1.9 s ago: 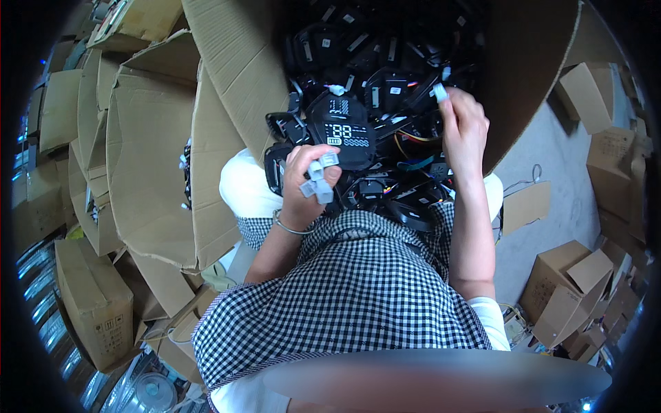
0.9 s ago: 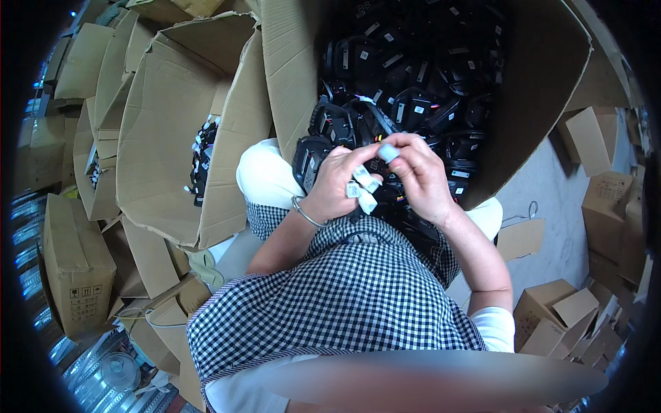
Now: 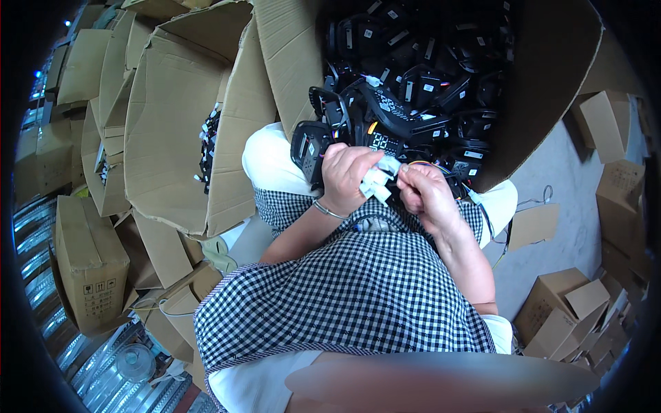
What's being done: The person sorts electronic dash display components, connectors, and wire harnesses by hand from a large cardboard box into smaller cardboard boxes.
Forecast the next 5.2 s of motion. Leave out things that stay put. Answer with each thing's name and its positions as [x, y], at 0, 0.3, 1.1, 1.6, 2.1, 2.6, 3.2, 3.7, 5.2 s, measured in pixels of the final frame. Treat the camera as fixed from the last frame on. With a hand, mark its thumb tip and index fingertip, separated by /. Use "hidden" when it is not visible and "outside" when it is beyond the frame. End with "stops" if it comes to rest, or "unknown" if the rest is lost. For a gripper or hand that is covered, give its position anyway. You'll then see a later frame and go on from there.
test cable with coloured wires and white plug: [397, 168] [422, 167] [417, 161] [494, 112] [394, 97] [378, 178] [419, 124] [400, 127] [388, 84]
bunch of black dash displays: [346, 134] [358, 129] [157, 112] [209, 159] stops
bunch of black dash displays: hidden hidden hidden [468, 94] [349, 88] [337, 132] [339, 134] [327, 134] [353, 146]
left hand: [382, 172]/[379, 155] [373, 195]/[376, 182] [113, 153]/[121, 150] [217, 135]/[202, 130] [324, 151]/[319, 108] [370, 189]/[371, 162] [369, 198]/[365, 180] [372, 169]/[368, 155] [373, 198]/[376, 189]
right hand: [403, 166]/[401, 186] [381, 201]/[383, 217] [428, 141]/[426, 137] [488, 118]/[482, 116] [402, 104]/[392, 106] [382, 182]/[390, 189] [418, 136]/[422, 138] [405, 134]/[406, 135] [393, 88]/[396, 90]

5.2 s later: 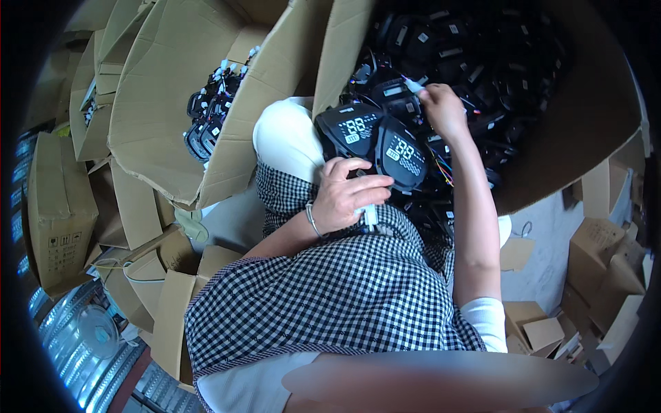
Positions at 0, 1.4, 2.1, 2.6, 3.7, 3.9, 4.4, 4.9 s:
test cable with coloured wires and white plug: [416, 89] [394, 186] [466, 108] [454, 156] [435, 122] [451, 174] [420, 192] [414, 188]
bunch of black dash displays: [372, 142] [366, 136] [379, 116] [382, 106] [362, 123] [367, 131] stops
left hand: [379, 200]/[385, 192] [369, 181]/[380, 170] [379, 125]/[377, 107] [322, 68]/[328, 56] [409, 180]/[422, 167] [409, 183]/[412, 169] [401, 184]/[398, 169] [402, 182]/[399, 170]
right hand: [421, 94]/[422, 96] [404, 183]/[398, 199] [464, 116]/[464, 119] [477, 120]/[474, 119] [431, 128]/[421, 126] [453, 178]/[445, 188] [434, 197]/[435, 187] [432, 197]/[433, 188]

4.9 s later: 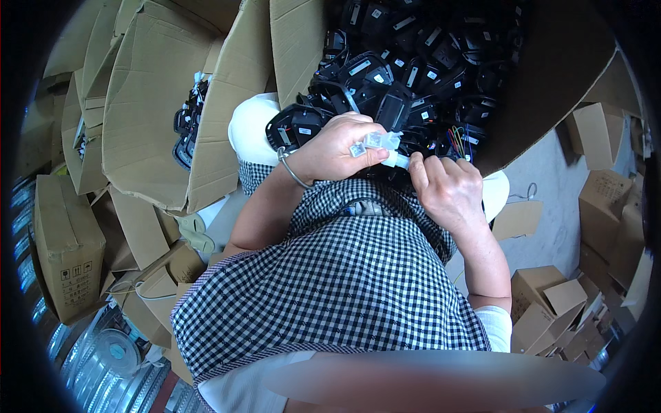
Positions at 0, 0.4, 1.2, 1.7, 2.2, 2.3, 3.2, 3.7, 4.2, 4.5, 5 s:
test cable with coloured wires and white plug: [402, 161] [398, 160] [424, 109] [341, 202] [412, 114] [412, 100] [438, 92] [403, 131] [398, 176] [398, 179] [388, 84]
bunch of black dash displays: [341, 112] [339, 111] [322, 105] [366, 115] [121, 113] [111, 113] [196, 115] stops
bunch of black dash displays: hidden hidden hidden hidden hidden hidden [388, 90] [316, 113] [349, 118] [344, 131] [339, 134]
left hand: [387, 157]/[383, 145] [383, 152]/[385, 144] [369, 105]/[376, 99] [313, 104]/[333, 96] [87, 157]/[89, 149] [94, 144]/[94, 147] [313, 102]/[327, 76] [367, 164]/[363, 148] [387, 181]/[386, 166] [389, 189]/[385, 174] [381, 191]/[369, 176]
right hand: [423, 168]/[423, 158] [409, 166]/[414, 160] [428, 121]/[425, 120] [357, 200]/[357, 193] [421, 126]/[421, 126] [417, 109]/[419, 109] [433, 95]/[430, 94] [407, 135]/[403, 145] [401, 176]/[399, 194] [409, 175]/[410, 187] [389, 84]/[391, 88]

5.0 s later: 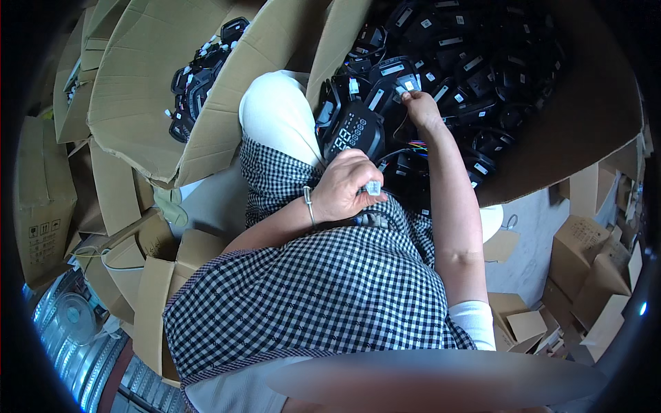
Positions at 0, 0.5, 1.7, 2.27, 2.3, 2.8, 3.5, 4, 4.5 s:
test cable with coloured wires and white plug: [403, 93] [428, 154] [420, 147] [425, 108] [426, 107] [503, 112] [497, 154] [387, 210] [375, 192]
bunch of black dash displays: [354, 134] [361, 117] [356, 133] [360, 125] [364, 123] [351, 125] [356, 126] [342, 140] [332, 143]
left hand: [385, 199]/[377, 182] [388, 167]/[404, 141] [363, 193]/[363, 162] [355, 158]/[359, 143] [356, 156]/[360, 141] [264, 145]/[279, 113] [351, 130]/[354, 114] [366, 184]/[380, 166] [335, 185]/[343, 175]
right hand: [405, 93]/[404, 98] [364, 176]/[363, 166] [420, 109]/[422, 105] [429, 117]/[431, 116] [432, 114]/[434, 113] [537, 79]/[536, 84] [442, 96]/[444, 98] [406, 209]/[409, 198] [381, 200]/[384, 203]

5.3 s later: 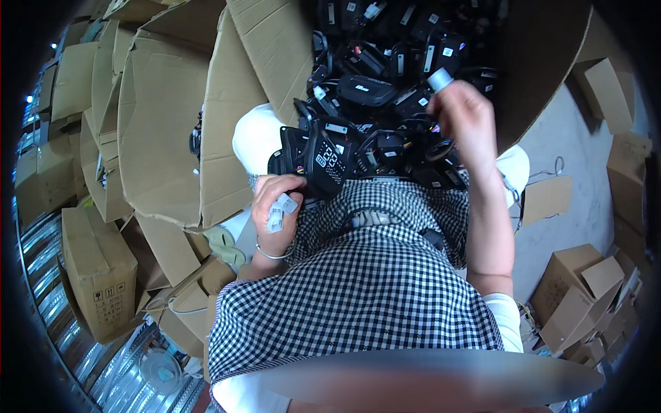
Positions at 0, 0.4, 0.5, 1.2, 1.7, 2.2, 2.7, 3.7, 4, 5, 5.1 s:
test cable with coloured wires and white plug: [440, 81] [458, 22] [449, 33] [379, 179] [360, 216] [374, 31] [423, 132] [419, 151] [427, 88] [469, 154] [383, 189]
bunch of black dash displays: [312, 157] [325, 146] [326, 142] [335, 140] [343, 155] [349, 148] [335, 128] [347, 136] [351, 138] [363, 130] [360, 129]
left hand: [304, 194]/[302, 179] [327, 166]/[310, 159] [337, 159]/[322, 152] [348, 189]/[351, 175] [346, 227]/[354, 206] [350, 207]/[339, 196] [355, 184]/[328, 158] [339, 217]/[344, 193] [335, 199]/[311, 173] [366, 183]/[351, 174] [367, 179]/[352, 166]
right hand: [439, 94]/[432, 101] [461, 25]/[455, 29] [449, 40]/[445, 47] [385, 186]/[392, 190] [370, 217]/[376, 218] [378, 34]/[380, 38] [366, 183]/[363, 167] [367, 214]/[370, 213] [429, 99]/[424, 108] [382, 183]/[383, 170] [390, 192]/[392, 186]

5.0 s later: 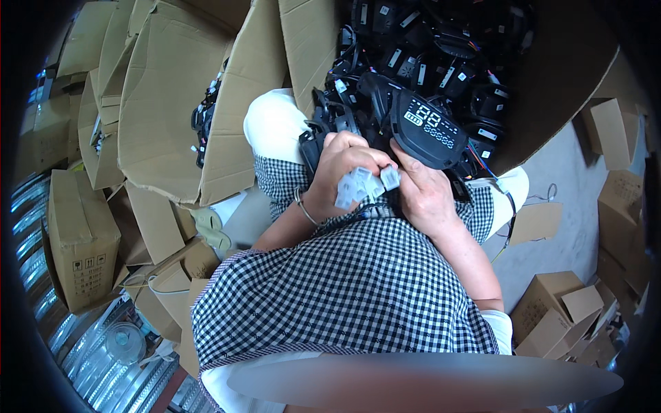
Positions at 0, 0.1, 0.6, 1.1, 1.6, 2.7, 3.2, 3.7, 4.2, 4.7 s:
test cable with coloured wires and white plug: [480, 165] [397, 189] [415, 170] [410, 181] [406, 186] [398, 182] [406, 180] [469, 68] [446, 73] [465, 126]
bunch of black dash displays: [387, 129] [384, 127] [378, 126] [379, 127] [378, 127] [380, 124] [382, 120] [393, 121] [385, 109] [373, 88]
left hand: [382, 180]/[371, 170] [383, 177]/[373, 162] [377, 181]/[378, 166] [372, 182]/[378, 175] [364, 184]/[374, 175] [369, 185]/[379, 175] [371, 177]/[378, 167] [374, 172]/[378, 159] [379, 154]/[376, 143] [377, 149]/[360, 134]
right hand: [396, 183]/[398, 170] [404, 192]/[406, 186] [426, 171]/[414, 189] [424, 180]/[417, 196] [415, 187]/[410, 201] [408, 182]/[404, 200] [418, 177]/[413, 196] [494, 59]/[486, 53] [469, 57]/[462, 55] [391, 139]/[396, 131]

